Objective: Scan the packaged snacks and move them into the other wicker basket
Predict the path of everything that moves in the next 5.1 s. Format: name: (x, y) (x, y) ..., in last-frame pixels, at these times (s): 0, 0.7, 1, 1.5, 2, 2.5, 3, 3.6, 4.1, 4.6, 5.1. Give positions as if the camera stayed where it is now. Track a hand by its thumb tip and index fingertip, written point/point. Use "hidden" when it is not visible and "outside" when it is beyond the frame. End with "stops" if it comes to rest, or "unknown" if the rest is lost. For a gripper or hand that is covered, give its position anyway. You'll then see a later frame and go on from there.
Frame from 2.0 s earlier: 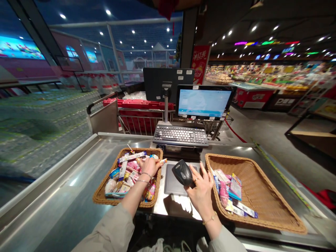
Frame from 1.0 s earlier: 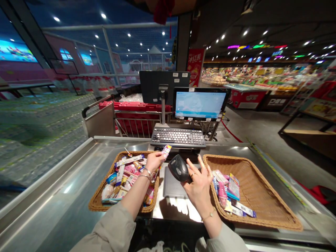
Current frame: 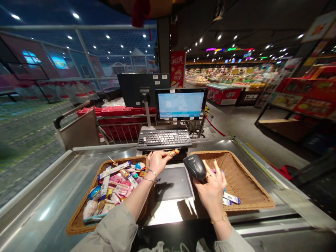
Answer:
black handheld barcode scanner: (195, 167) (225, 174) (236, 179) (242, 180) (201, 166) (173, 169) (167, 171) (165, 172) (169, 172) stops
yellow wrapped candy on a stick: (173, 153) (195, 161) (201, 167) (214, 183) stops
long white snack stick pack with blue ends: (114, 169) (114, 169) (114, 169) (114, 169) (114, 169) (114, 169) (114, 169) (117, 168) (120, 168) (130, 163) (145, 159)
left hand: (172, 156)/(171, 155) (192, 159)/(197, 157) (199, 163)/(205, 163) (208, 169)/(217, 159) (177, 167)/(180, 158) (141, 179)/(143, 167) (119, 186)/(122, 175) (113, 175)/(112, 168) (115, 172)/(116, 170) (126, 168)/(126, 166) (140, 164)/(140, 164)
right hand: (197, 176)/(198, 168) (223, 182)/(227, 176) (233, 186)/(239, 179) (239, 187)/(243, 181) (201, 174)/(203, 167) (175, 177)/(175, 171) (169, 179)/(169, 175) (166, 181)/(167, 176) (171, 181)/(171, 175) (170, 182)/(169, 174) (172, 182)/(170, 177)

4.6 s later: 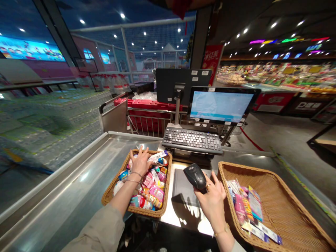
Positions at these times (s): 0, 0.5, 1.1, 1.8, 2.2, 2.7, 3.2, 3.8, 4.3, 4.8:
black handheld barcode scanner: (195, 177) (197, 178) (196, 179) (201, 179) (208, 182) (221, 189) (235, 197) (253, 204) (266, 211) (274, 216)
long white snack stick pack with blue ends: (156, 156) (172, 157) (181, 158) (183, 158) (190, 159) (203, 162) (215, 167) (230, 174) (239, 183) (246, 195)
left hand: (152, 161)/(151, 158) (166, 161)/(166, 160) (174, 162)/(173, 161) (176, 161)/(176, 161) (183, 162)/(182, 161) (194, 164)/(194, 163) (206, 167)/(205, 166) (217, 169)/(218, 168) (223, 171)/(231, 173) (233, 173)/(244, 168)
right hand: (197, 188)/(197, 180) (200, 189)/(198, 183) (201, 191)/(198, 183) (205, 192)/(202, 186) (212, 195)/(209, 188) (225, 203)/(222, 195) (237, 209)/(238, 199) (251, 214)/(257, 207) (262, 220)/(268, 215) (271, 225)/(276, 220)

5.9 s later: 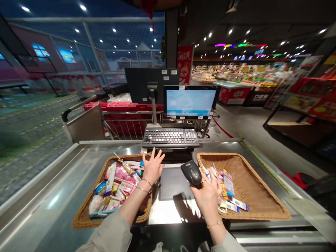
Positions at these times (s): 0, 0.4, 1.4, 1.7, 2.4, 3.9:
black handheld barcode scanner: (192, 173) (180, 171) (172, 171) (172, 171) (173, 174) (185, 178)
yellow wrapped candy on a stick: (127, 168) (127, 168) (127, 168) (126, 171) (124, 173) (168, 160)
left hand: (163, 164)/(166, 155) (146, 166)/(148, 158) (126, 169)/(131, 164) (124, 168)/(128, 168) (123, 171)/(123, 172) (164, 157)/(165, 160)
right hand: (194, 183)/(193, 176) (182, 180)/(182, 175) (173, 180)/(174, 177) (174, 181)/(174, 177) (175, 184)/(175, 180) (192, 189)/(188, 182)

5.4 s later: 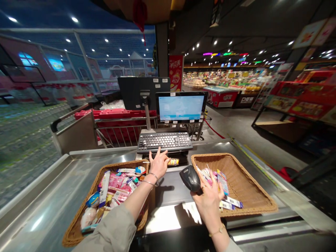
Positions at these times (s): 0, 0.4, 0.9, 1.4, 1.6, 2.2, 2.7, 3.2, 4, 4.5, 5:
black handheld barcode scanner: (191, 178) (201, 179) (213, 181) (228, 184) (234, 185) (232, 186) (209, 179) (188, 178) (170, 181) (168, 181) (165, 180)
yellow wrapped candy on a stick: (173, 162) (183, 161) (195, 162) (204, 166) (209, 172) (209, 172) hidden hidden hidden hidden hidden
long white snack stick pack with blue ends: (104, 188) (104, 188) (104, 188) (104, 188) (104, 188) (104, 188) (104, 188) (104, 188) (104, 193) (103, 196) (105, 193)
left hand: (169, 159)/(169, 163) (179, 158)/(179, 161) (189, 158)/(189, 161) (199, 162)/(199, 164) (203, 165)/(204, 167) (205, 166)/(208, 159) (184, 166)/(185, 159) (162, 172)/(163, 164) (107, 181)/(116, 172) (100, 183)/(111, 180) (106, 183)/(110, 185)
right hand: (196, 189)/(194, 180) (206, 188)/(206, 177) (216, 189)/(217, 181) (228, 192)/(232, 185) (233, 194)/(238, 187) (232, 194)/(236, 188) (209, 186)/(213, 177) (192, 187)/(191, 180) (174, 190)/(173, 185) (170, 190)/(171, 186) (167, 190)/(167, 187)

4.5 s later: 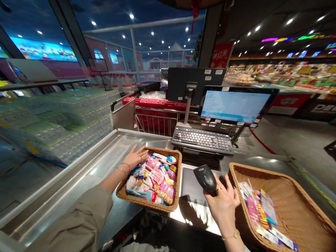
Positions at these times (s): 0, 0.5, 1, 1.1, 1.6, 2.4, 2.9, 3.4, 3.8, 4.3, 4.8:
black handheld barcode scanner: (205, 178) (202, 177) (195, 174) (193, 174) (193, 175) (204, 178) (209, 180) (210, 181) (211, 182) (226, 183) (247, 189)
long white snack stick pack with blue ends: (142, 170) (143, 168) (141, 166) (140, 163) (156, 158) (187, 157) (192, 158) (192, 158) (193, 158) (200, 158) (214, 161)
left hand: (141, 159)/(149, 159) (145, 160)/(147, 163) (137, 157)/(141, 158) (135, 157)/(139, 157) (151, 158)/(151, 156) (182, 162)/(179, 159) (186, 163)/(184, 160) (187, 162)/(185, 160) (188, 161)/(186, 160) (195, 163)/(192, 160) (209, 166)/(207, 162)
right hand: (208, 189)/(207, 185) (204, 187)/(204, 184) (196, 183)/(196, 181) (194, 183)/(194, 181) (195, 184)/(194, 181) (210, 189)/(207, 184) (216, 193)/(211, 185) (217, 194)/(213, 186) (218, 194)/(214, 187) (230, 195)/(228, 187) (251, 200)/(252, 192)

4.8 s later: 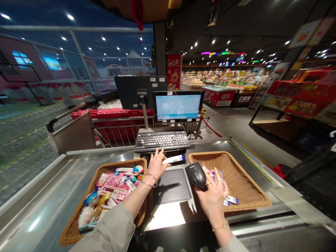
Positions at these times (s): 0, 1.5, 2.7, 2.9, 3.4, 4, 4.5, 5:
black handheld barcode scanner: (196, 175) (235, 184) (169, 172) (164, 173) (157, 177) (155, 177) (158, 176) (158, 176)
long white snack stick pack with blue ends: (174, 159) (212, 189) stops
left hand: (169, 165)/(166, 162) (202, 165)/(208, 157) (140, 175)/(142, 166) (130, 179)/(131, 170) (105, 189)/(106, 181) (103, 195)/(111, 185) (108, 196)/(115, 186) (107, 191)/(111, 184)
right hand: (198, 183)/(199, 176) (231, 191)/(235, 189) (172, 181)/(171, 176) (167, 182)/(166, 178) (159, 185)/(159, 182) (158, 186)/(157, 183) (160, 185)/(160, 182) (161, 185)/(160, 181)

